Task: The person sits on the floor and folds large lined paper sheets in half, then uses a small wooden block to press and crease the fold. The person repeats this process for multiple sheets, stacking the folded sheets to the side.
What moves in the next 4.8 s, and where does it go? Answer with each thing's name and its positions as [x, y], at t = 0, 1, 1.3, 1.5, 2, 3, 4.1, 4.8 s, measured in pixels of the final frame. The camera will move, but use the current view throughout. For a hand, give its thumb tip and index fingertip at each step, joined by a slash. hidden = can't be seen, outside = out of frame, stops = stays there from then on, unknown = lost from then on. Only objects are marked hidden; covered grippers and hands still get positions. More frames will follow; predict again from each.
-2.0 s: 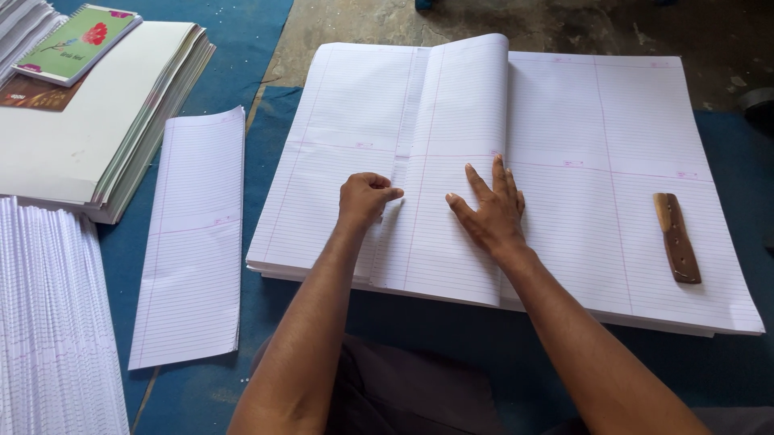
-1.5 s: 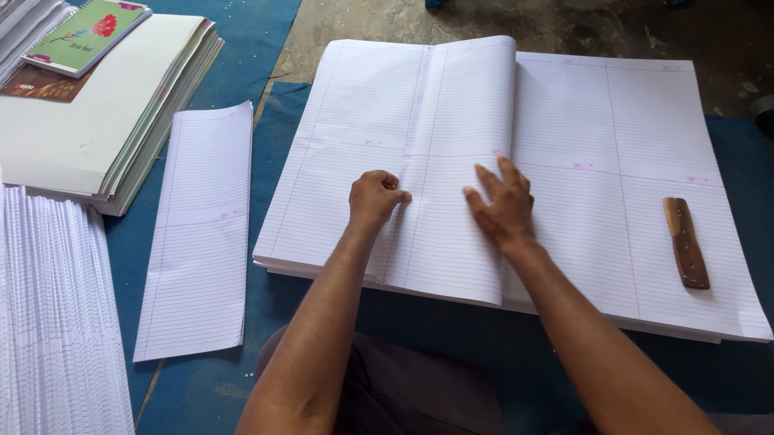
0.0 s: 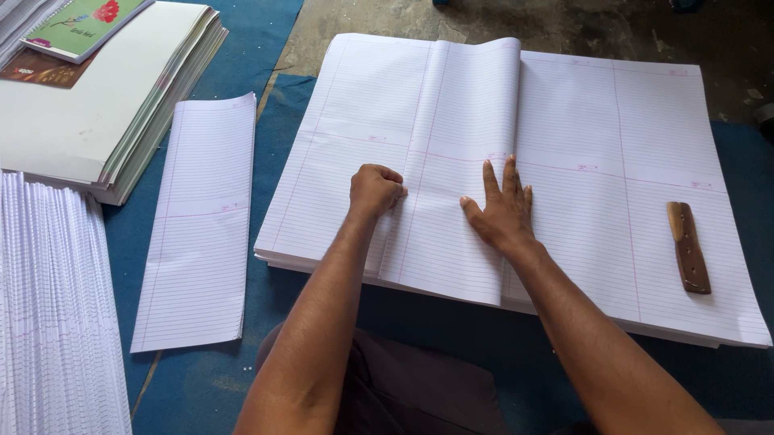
small brown wooden block: [688, 248] [688, 248] [688, 248] [688, 248] [688, 248] [618, 213] [501, 196] [497, 178]
left hand: [404, 189]/[400, 183] [398, 182]/[401, 162] [413, 178]/[417, 177] [417, 181]/[423, 185] [426, 193]/[424, 188] [414, 184]/[438, 158] [426, 188]/[429, 166] [450, 211]/[441, 147]
right hand: [463, 201]/[490, 162] [462, 201]/[483, 168] [461, 202]/[484, 166] [474, 181]/[492, 155] [592, 196]/[618, 181] [616, 229]/[617, 222] [510, 208]/[493, 182] [508, 188]/[492, 166]

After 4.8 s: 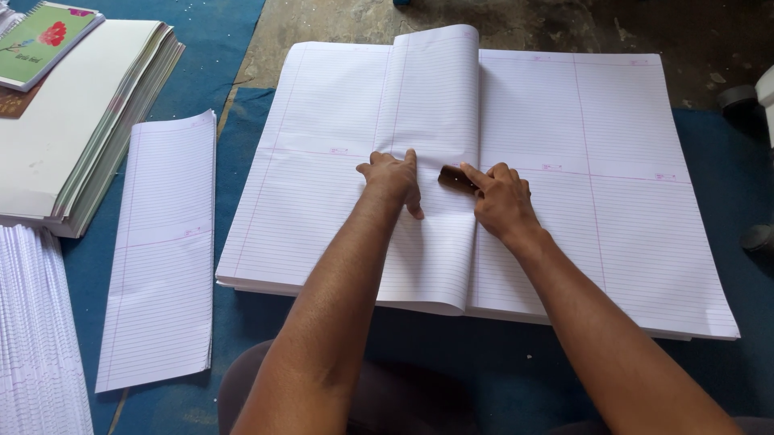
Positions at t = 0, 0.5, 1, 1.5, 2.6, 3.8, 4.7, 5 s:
small brown wooden block: [467, 184] [467, 161] [469, 133] [470, 105] [473, 57] [475, 85] [472, 135] [473, 154]
left hand: [423, 219]/[410, 153] [422, 219]/[410, 156] [422, 218]/[410, 154] [421, 216]/[409, 153] [419, 214]/[408, 149] [418, 216]/[408, 151] [418, 220]/[418, 162] [420, 221]/[421, 166]
right hand: [480, 191]/[463, 169] [481, 170]/[466, 149] [481, 143]/[469, 122] [480, 119]/[471, 95] [484, 77]/[479, 47] [485, 103]/[480, 72] [480, 146]/[472, 123] [481, 164]/[473, 139]

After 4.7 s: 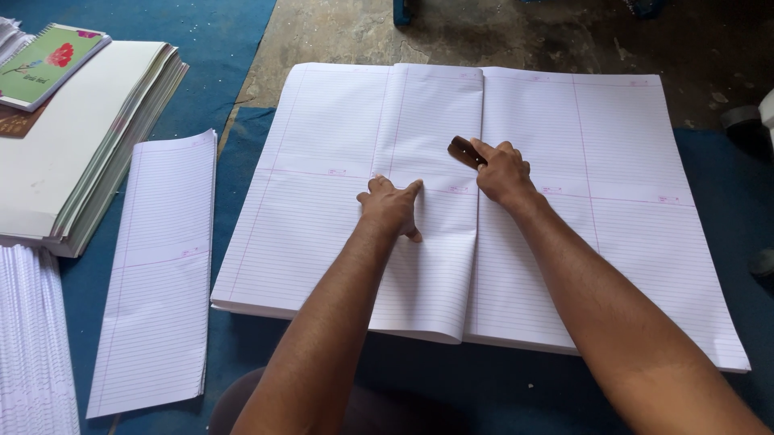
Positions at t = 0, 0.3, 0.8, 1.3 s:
small brown wooden block: [474, 157] [474, 175] [476, 200] [476, 214]
left hand: [419, 241]/[420, 181] [421, 241]/[422, 186] [422, 246]/[421, 197] [424, 247]/[423, 204]
right hand: [482, 166]/[474, 143] [483, 184]/[475, 159] [483, 209]/[473, 185] [485, 224]/[473, 199]

